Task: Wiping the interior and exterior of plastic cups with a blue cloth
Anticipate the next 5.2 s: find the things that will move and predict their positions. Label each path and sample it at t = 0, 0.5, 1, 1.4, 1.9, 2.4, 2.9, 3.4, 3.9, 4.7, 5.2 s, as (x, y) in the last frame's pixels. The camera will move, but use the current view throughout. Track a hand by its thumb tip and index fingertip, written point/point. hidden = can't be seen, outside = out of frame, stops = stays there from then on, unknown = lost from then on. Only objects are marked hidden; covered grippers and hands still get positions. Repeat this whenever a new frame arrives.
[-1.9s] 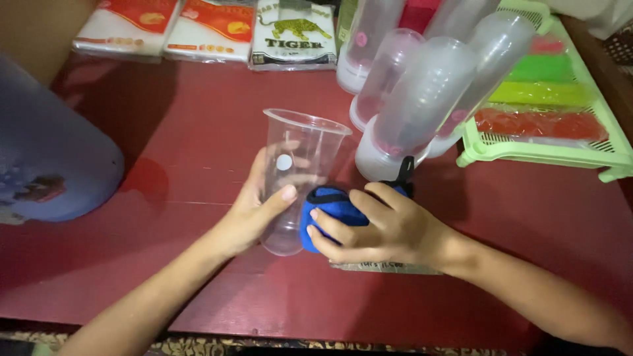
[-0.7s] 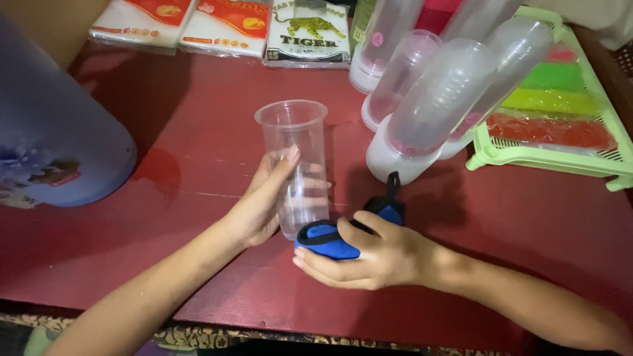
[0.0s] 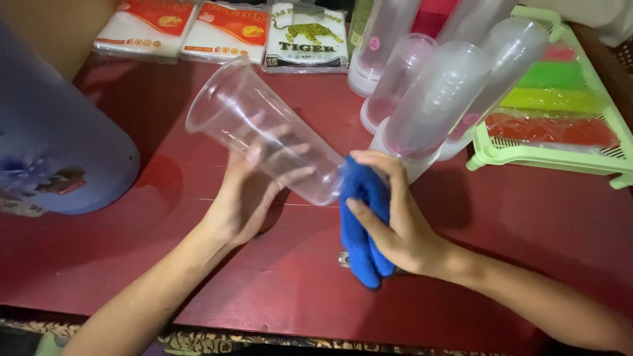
clear plastic cup: (267, 136) (294, 151) (312, 151) (331, 163) (323, 195) (326, 193) (326, 194) (324, 188) (316, 178) (312, 174) (334, 179)
blue cloth with black trim: (364, 222) (386, 204) (416, 188) (406, 192) (378, 231) (391, 188) (402, 181) (393, 183) (391, 200) (387, 216) (411, 218)
left hand: (258, 153)/(265, 120) (286, 167)/(314, 153) (309, 201)/(346, 206) (349, 232)/(329, 191) (332, 214)/(322, 158) (329, 221)/(323, 157) (329, 226)/(327, 160) (326, 220)/(322, 155) (327, 216)/(308, 146) (301, 176)/(294, 131) (296, 169)/(304, 143)
right hand: (355, 201)/(361, 159) (348, 206)/(380, 141) (374, 188)/(400, 146) (376, 203)/(386, 169) (356, 260)/(374, 239) (390, 205)/(381, 192) (381, 193)/(366, 188) (387, 196)/(366, 176) (384, 224)/(371, 214) (371, 221)/(368, 189) (385, 200)/(382, 173)

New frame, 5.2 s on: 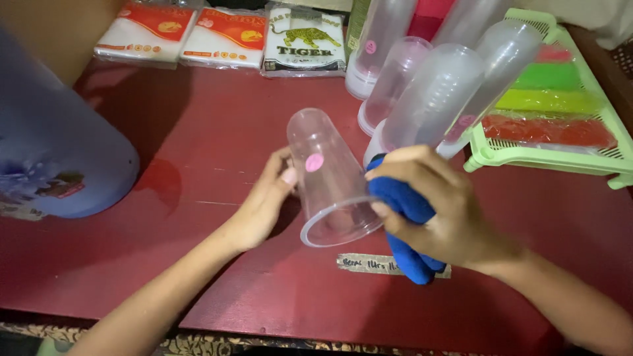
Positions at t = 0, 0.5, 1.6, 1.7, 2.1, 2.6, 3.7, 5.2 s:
clear plastic cup: (328, 180) (324, 180) (313, 197) (318, 202) (314, 199) (314, 195) (169, 86) (175, 96)
blue cloth with black trim: (404, 218) (417, 226) (351, 234) (364, 207) (349, 235) (351, 201) (344, 245) (347, 231)
left hand: (291, 170)/(300, 145) (320, 186)/(281, 131) (311, 209)/(314, 156) (315, 215)/(319, 160) (306, 200)/(315, 161) (291, 174)/(317, 170) (154, 43)/(150, 30) (168, 51)/outside
right hand: (378, 200)/(375, 173) (387, 187)/(385, 171) (352, 248)/(339, 240) (357, 229)/(352, 214) (350, 246)/(329, 247) (355, 229)/(327, 219) (357, 251)/(326, 253) (360, 257)/(327, 245)

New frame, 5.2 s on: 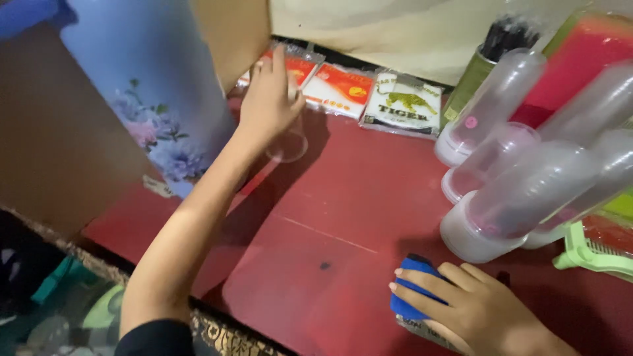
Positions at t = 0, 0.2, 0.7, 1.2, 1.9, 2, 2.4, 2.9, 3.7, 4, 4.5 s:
clear plastic cup: hidden hidden hidden hidden hidden hidden hidden (532, 192) outside outside (432, 229)
blue cloth with black trim: (415, 287) (416, 287) (417, 288) (415, 287) (438, 277) (466, 272) (608, 329) (581, 281) (631, 271) outside (476, 312)
left hand: (299, 97)/(282, 49) (302, 106)/(290, 60) (308, 103)/(271, 65) (309, 107)/(282, 68) (329, 113)/(303, 61) (366, 132)/(350, 74) (493, 244)/(482, 179) (506, 255)/(508, 189) (495, 259)/(498, 177) (502, 256)/(496, 187) (412, 267)/(428, 212)
right hand: (423, 317)/(393, 294) (419, 313)/(393, 289) (420, 315)/(393, 294) (418, 312)/(392, 287) (443, 309)/(414, 274) (472, 299)/(444, 259) (555, 274)/(558, 258) (540, 210)/(580, 175) outside outside (437, 250)/(461, 218)

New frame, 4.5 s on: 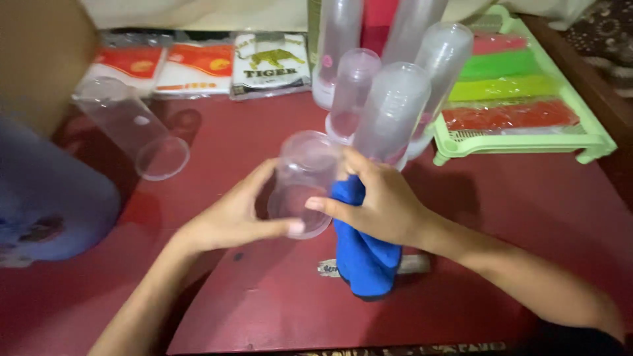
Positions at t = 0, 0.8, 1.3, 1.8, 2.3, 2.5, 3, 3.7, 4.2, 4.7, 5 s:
clear plastic cup: (307, 184) (276, 196) (281, 193) (278, 207) (272, 203) (274, 202) (275, 190) (264, 187) (267, 193) (271, 198) (271, 195)
blue cloth with black trim: (364, 242) (327, 216) (322, 244) (319, 253) (319, 252) (315, 251) (319, 242) (311, 235) stops
left hand: (297, 228)/(301, 168) (257, 166)/(308, 198) (250, 164)/(288, 214) (221, 167)/(281, 198) (234, 192)/(279, 191) (235, 174)/(286, 179) (280, 190)/(264, 161) (281, 216)/(248, 165) (265, 196)/(257, 169) (258, 185)/(265, 172) (259, 185)/(263, 169)
right hand: (315, 202)/(329, 162) (316, 215)/(302, 169) (314, 204)/(307, 174) (312, 205)/(302, 196) (309, 206)/(295, 199) (309, 201)/(295, 193) (309, 204)/(301, 186) (320, 213)/(309, 173) (316, 209)/(303, 173) stops

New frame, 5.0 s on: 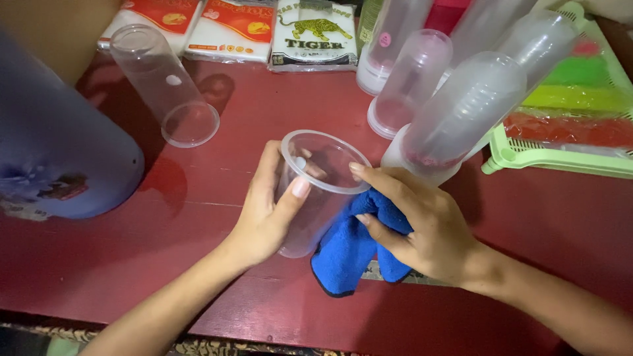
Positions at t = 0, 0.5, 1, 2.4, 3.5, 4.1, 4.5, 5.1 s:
clear plastic cup: (315, 191) (315, 188) (325, 217) (329, 184) (329, 197) (322, 187) (308, 174) (303, 171)
blue cloth with black trim: (356, 240) (364, 230) (381, 200) (386, 195) (369, 211) (356, 215) (371, 212) (361, 203)
left hand: (306, 179)/(306, 159) (297, 176)/(304, 147) (306, 176)/(334, 171) (315, 182)/(322, 134) (324, 181)/(333, 155) (296, 161)/(335, 162) (271, 150)/(323, 146) (265, 147)/(323, 148)
right hand: (362, 213)/(359, 169) (369, 213)/(376, 153) (377, 209)/(372, 166) (374, 214)/(375, 181) (380, 219)/(355, 205) (351, 259)/(330, 213) (387, 213)/(373, 212) (367, 239)/(357, 203)

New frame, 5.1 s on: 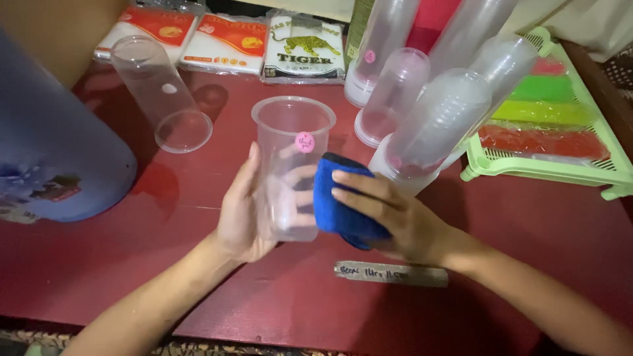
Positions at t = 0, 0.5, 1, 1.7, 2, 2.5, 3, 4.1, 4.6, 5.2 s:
clear plastic cup: (292, 168) (301, 182) (305, 192) (309, 192) (311, 197) (311, 194) (308, 195) (311, 189) (306, 185) (303, 189)
blue cloth with black trim: (346, 200) (332, 237) (337, 220) (332, 232) (340, 206) (348, 190) (345, 187) (318, 258) (321, 225) (336, 198)
left hand: (256, 145)/(310, 147) (272, 155)/(298, 146) (292, 167)/(310, 158) (297, 178)/(304, 158) (292, 172)/(307, 157) (302, 168)/(311, 160) (299, 165)/(323, 163) (293, 157)/(303, 147) (280, 153)/(294, 135) (294, 160)/(306, 157)
right hand: (352, 235)/(342, 198) (351, 239)/(319, 237) (345, 255)/(324, 221) (351, 235)/(314, 231) (348, 247)/(323, 204) (359, 221)/(334, 187) (357, 218)/(330, 185) (340, 282)/(299, 251) (338, 259)/(301, 233) (360, 207)/(318, 200)

